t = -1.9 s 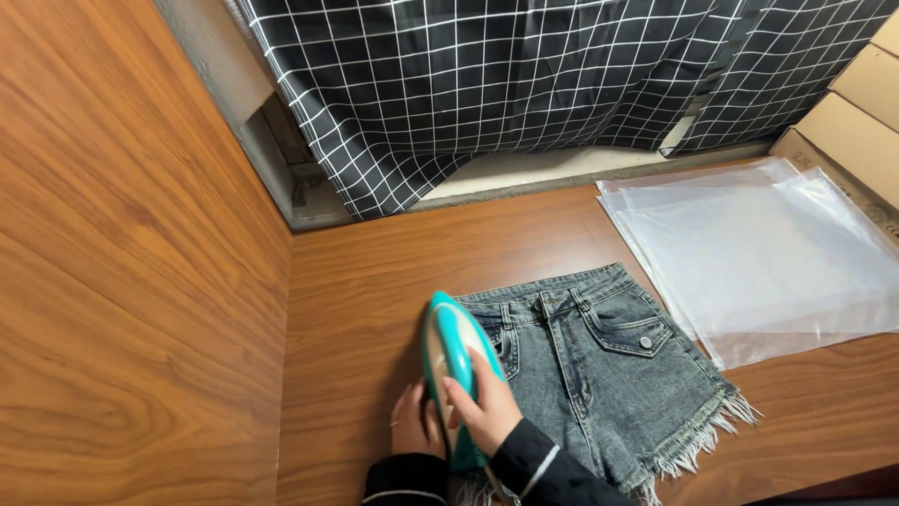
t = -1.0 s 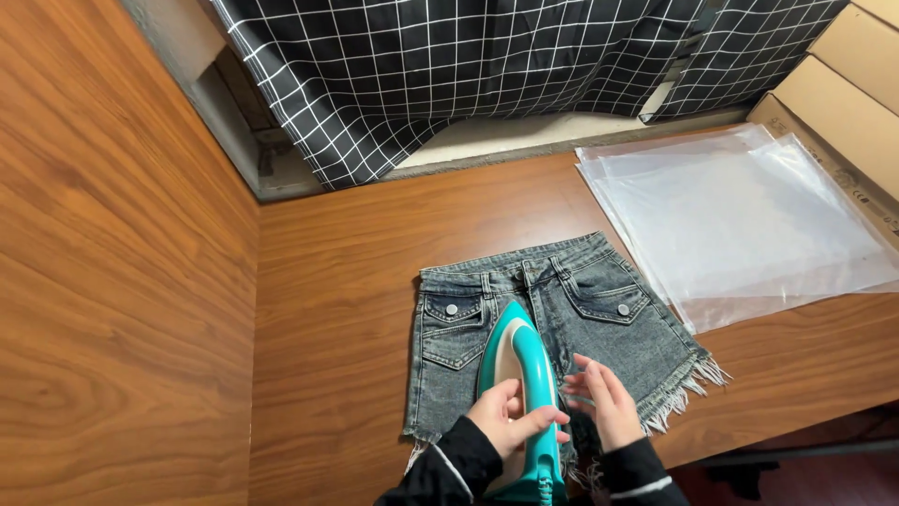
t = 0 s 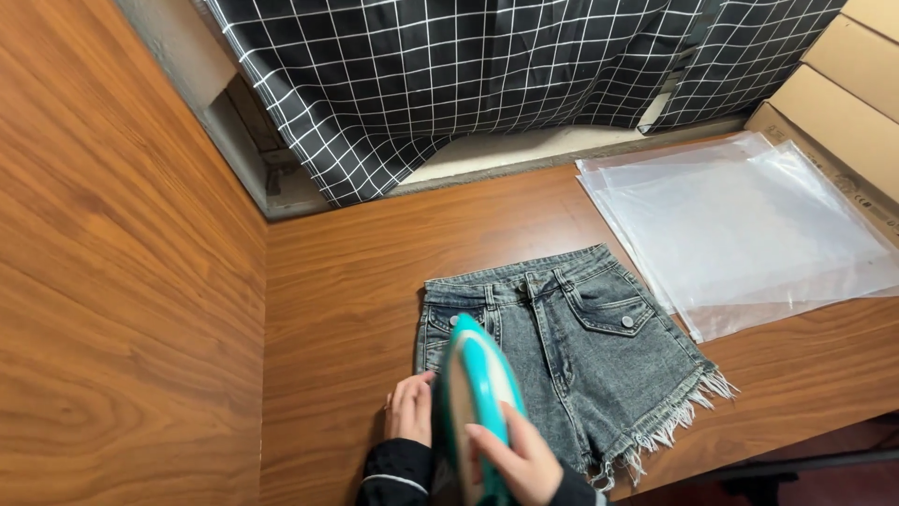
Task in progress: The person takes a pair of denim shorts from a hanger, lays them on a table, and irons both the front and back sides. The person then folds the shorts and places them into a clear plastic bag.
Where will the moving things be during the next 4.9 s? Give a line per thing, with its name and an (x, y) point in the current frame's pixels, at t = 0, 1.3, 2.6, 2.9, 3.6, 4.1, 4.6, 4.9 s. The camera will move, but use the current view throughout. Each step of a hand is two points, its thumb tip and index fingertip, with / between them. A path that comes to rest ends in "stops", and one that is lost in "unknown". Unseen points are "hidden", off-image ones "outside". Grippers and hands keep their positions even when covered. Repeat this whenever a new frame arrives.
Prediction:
teal and white iron: (478, 408) (850, 374) (864, 370) stops
denim shorts: (562, 363) (543, 366) (562, 422) (563, 418) (561, 416) (499, 367) (500, 371) (496, 378)
left hand: (423, 387)/(429, 375) (439, 392)/(405, 380) (468, 410)/(460, 386) (482, 374)/(469, 367) (578, 427)/(578, 374) (494, 372)/(474, 332) stops
right hand: (471, 431)/(476, 431) (810, 425)/(845, 411) (633, 481)/(636, 461) (633, 436)/(639, 436) (626, 439)/(654, 413) (509, 428)/(537, 386) (650, 361)/(681, 336) (709, 337)/(712, 326)

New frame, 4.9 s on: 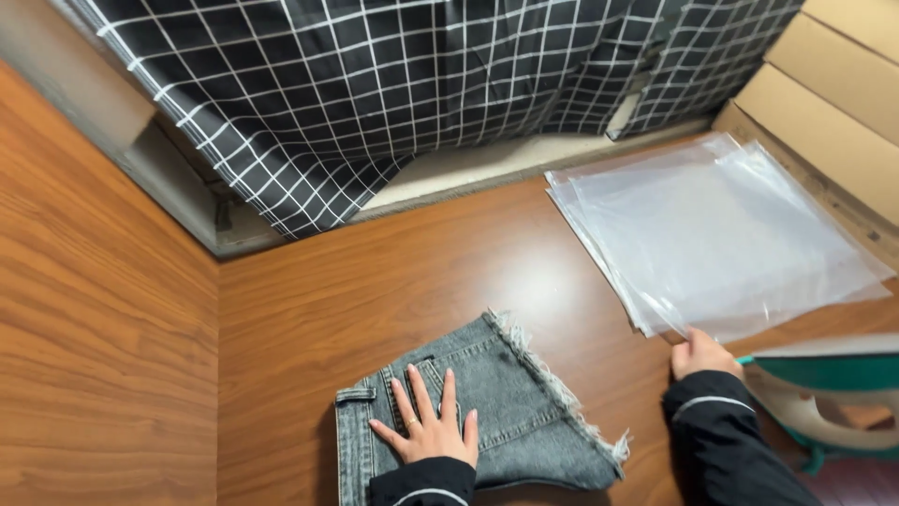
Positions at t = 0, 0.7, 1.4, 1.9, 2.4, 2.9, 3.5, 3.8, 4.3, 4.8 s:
denim shorts: (471, 415) (471, 415) (471, 415) (471, 415) (471, 415) (471, 415) (471, 415) (471, 415) (471, 415) (497, 422)
clear plastic bag: (719, 239) (456, 312) (453, 344) (442, 352) (441, 356) (459, 376) (458, 387) (465, 382) (546, 331) (544, 360)
left hand: (474, 411)/(449, 370) (487, 422)/(498, 375) (589, 414)/(591, 416) (539, 380)/(529, 375) (567, 408)/(552, 406) (576, 404)/(580, 395) (584, 395)/(580, 385) (564, 396)/(564, 386) (429, 415)/(428, 419) (443, 361)/(421, 346)
right hand: (687, 344)/(690, 331) (556, 413)/(542, 412) (606, 417)/(608, 416) (615, 400)/(615, 385) (574, 410)/(578, 425) (583, 392)/(578, 397) (585, 377)/(581, 382) (613, 364)/(606, 365) (715, 363)/(713, 366) (627, 431)/(621, 404)

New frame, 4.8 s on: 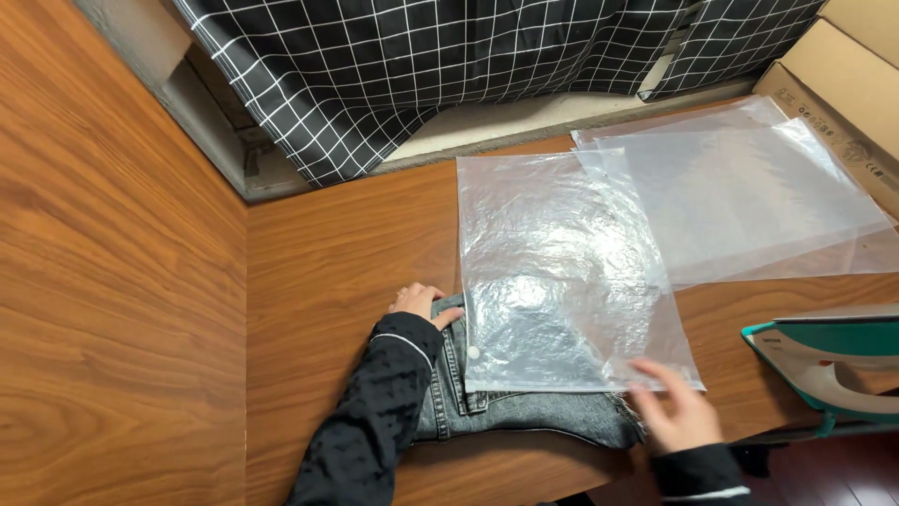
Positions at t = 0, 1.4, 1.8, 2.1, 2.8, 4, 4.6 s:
denim shorts: (513, 368) (664, 383) (727, 430) (714, 430) (712, 419) (675, 348) (647, 313)
clear plastic bag: (565, 274) (617, 222) (617, 222) (617, 222) (654, 234) (582, 226) (583, 217)
left hand: (462, 313)/(442, 299) (532, 402)/(521, 338) (641, 358)/(604, 353) (589, 378)/(581, 354) (584, 356)/(578, 351) (542, 365)/(539, 353) (545, 368)/(539, 347)
right hand: (641, 387)/(637, 362) (621, 447)/(621, 434) (697, 458)/(690, 447) (705, 461)/(698, 453) (695, 449)/(709, 445) (663, 349)/(686, 354) (659, 323)/(659, 331)

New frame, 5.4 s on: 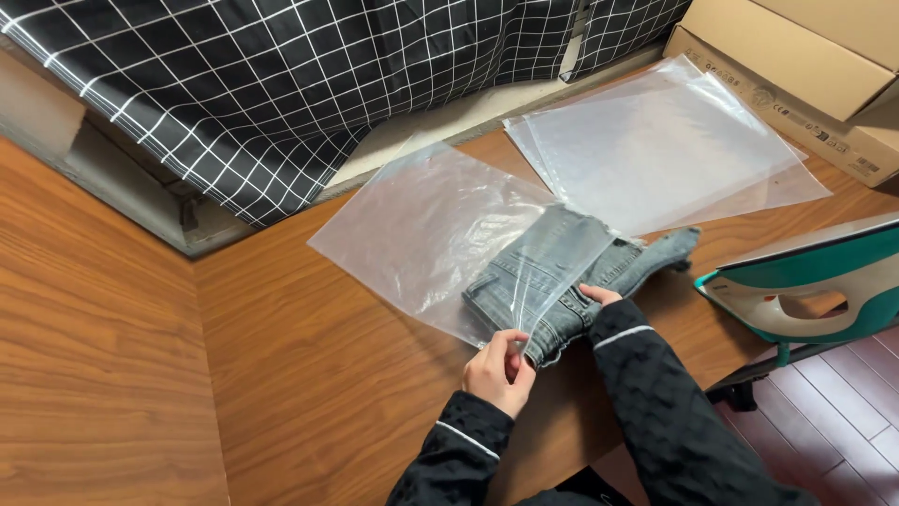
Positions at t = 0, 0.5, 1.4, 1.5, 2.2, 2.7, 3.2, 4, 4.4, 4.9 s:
denim shorts: (562, 278) (533, 262) (481, 286) (470, 284) (505, 279) (473, 230) (469, 207) (488, 233) stops
clear plastic bag: (461, 246) (446, 250) (408, 265) (404, 274) (479, 262) (483, 276) (491, 284) (503, 295) (507, 297) (509, 299)
left hand: (521, 361)/(526, 341) (528, 357)/(530, 342) (605, 254)/(597, 259) (611, 249)/(602, 253) (489, 378)/(493, 345) (423, 401)/(425, 372) unknown
right hand: (574, 294)/(577, 304) (541, 273)/(535, 282) (544, 278)/(530, 288) (554, 280)/(535, 292) (543, 285)/(516, 306) (487, 266)/(492, 245) (538, 227)/(528, 231) (592, 427)/(576, 424) (427, 440)/(428, 459) (447, 419)/(449, 452)

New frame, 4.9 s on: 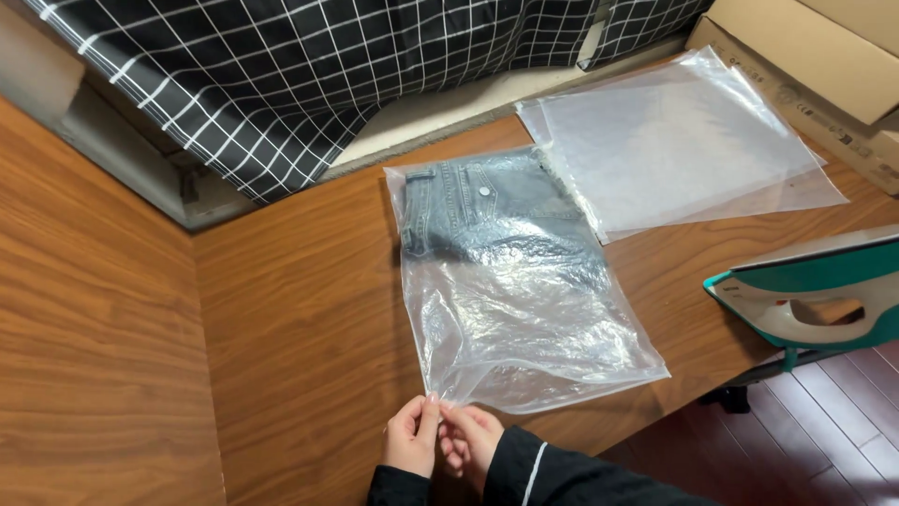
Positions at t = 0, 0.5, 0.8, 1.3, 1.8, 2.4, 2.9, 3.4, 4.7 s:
denim shorts: (494, 218) (494, 218) (494, 218) (494, 218) (494, 218) (490, 234) (502, 285) (500, 300) (501, 290)
clear plastic bag: (513, 281) (505, 281) (507, 293) (496, 295) (495, 294) (491, 265) (507, 315) (502, 322) (508, 314)
left hand: (434, 397)/(436, 431) (401, 395)/(391, 425) (404, 425)/(404, 416) (391, 327)/(390, 296) (391, 319)/(442, 301) (420, 322)/(421, 314) (392, 377)/(406, 374) (400, 371)/(403, 387) (385, 323)/(395, 325)
right hand: (444, 399)/(444, 431) (630, 363)/(629, 388) (676, 359)/(667, 380) (599, 314)/(593, 283) (598, 313)/(573, 300) (602, 322)/(597, 319) (621, 396)/(614, 386) (602, 328)/(603, 321) (637, 292)/(644, 285)

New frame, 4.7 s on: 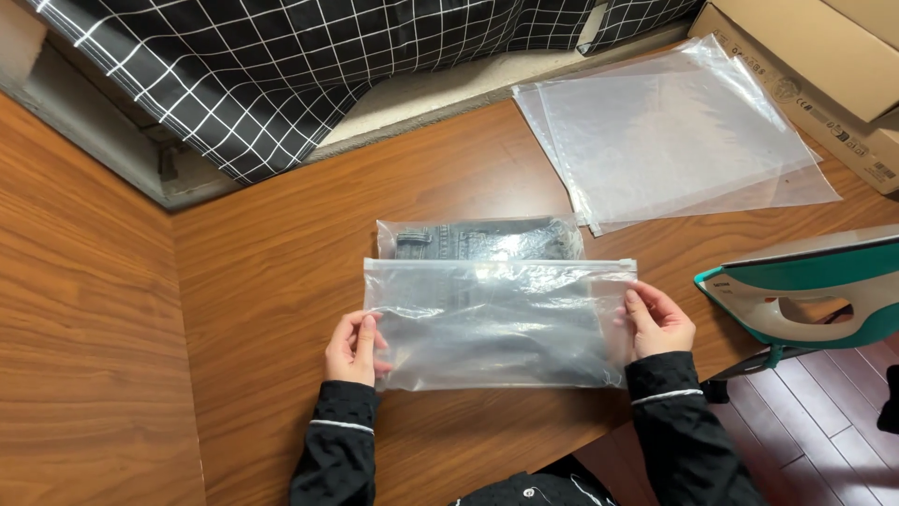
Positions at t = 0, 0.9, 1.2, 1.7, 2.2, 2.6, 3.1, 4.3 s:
denim shorts: (485, 288) (485, 288) (485, 288) (485, 288) (485, 288) (488, 292) (501, 215) (491, 332)
clear plastic bag: (494, 309) (492, 307) (495, 308) (494, 309) (495, 313) (495, 313) (507, 217) (491, 316)
left hand: (368, 318)/(379, 319) (485, 332)/(463, 289) (478, 325)/(454, 281) (474, 321)/(449, 285) (374, 366)/(344, 333) (394, 282)/(382, 281) (365, 276)/(356, 276) (371, 285)/(370, 289)
right hand: (625, 291)/(632, 283) (550, 328)/(572, 290) (510, 355)/(519, 305) (522, 350)/(525, 303) (632, 333)/(633, 301) (571, 277)/(581, 267) (619, 220)/(627, 218) (572, 293)/(583, 276)

